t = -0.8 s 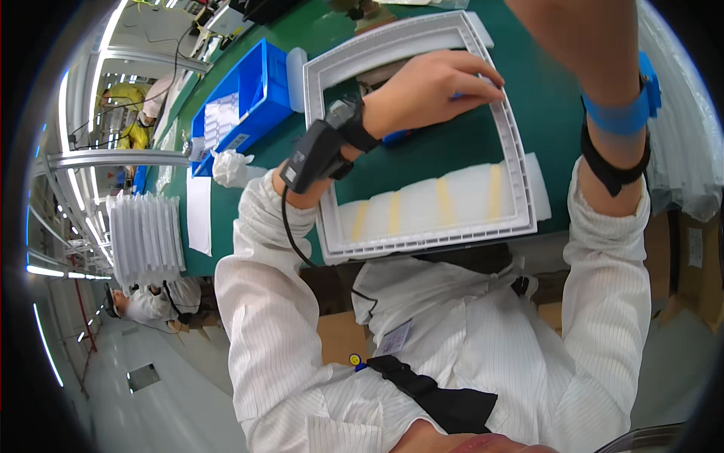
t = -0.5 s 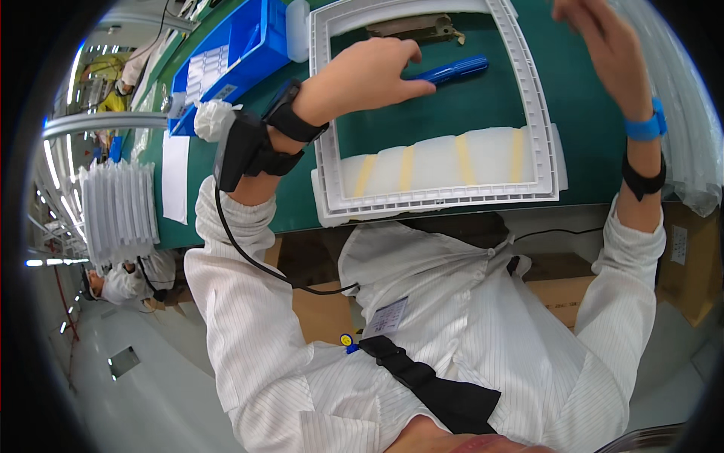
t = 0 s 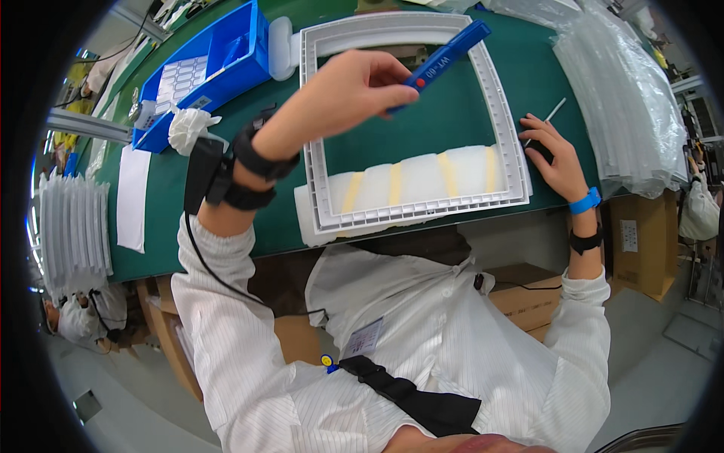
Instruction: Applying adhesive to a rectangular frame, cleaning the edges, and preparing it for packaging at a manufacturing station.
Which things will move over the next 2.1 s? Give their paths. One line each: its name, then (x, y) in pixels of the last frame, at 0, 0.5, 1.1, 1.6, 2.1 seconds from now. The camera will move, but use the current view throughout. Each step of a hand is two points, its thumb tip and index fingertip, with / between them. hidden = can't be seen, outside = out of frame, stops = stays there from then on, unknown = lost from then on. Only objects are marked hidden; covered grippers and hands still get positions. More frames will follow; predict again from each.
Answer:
blue WT-60 pen-shaped tool: (439, 63) (529, 150) (512, 183) (502, 164) (506, 202)
thin white stick: (545, 121) hidden hidden (568, 153) (554, 126)
left hand: (411, 100)/(409, 90) (487, 199)/(489, 174) (462, 209)/(471, 193) (443, 175)/(450, 164) (450, 223)/(462, 197)
right hand: (533, 147)/(526, 135) (519, 170)/(505, 125) (584, 163)/(548, 121) (559, 152)/(564, 147) (499, 217)/(479, 182)

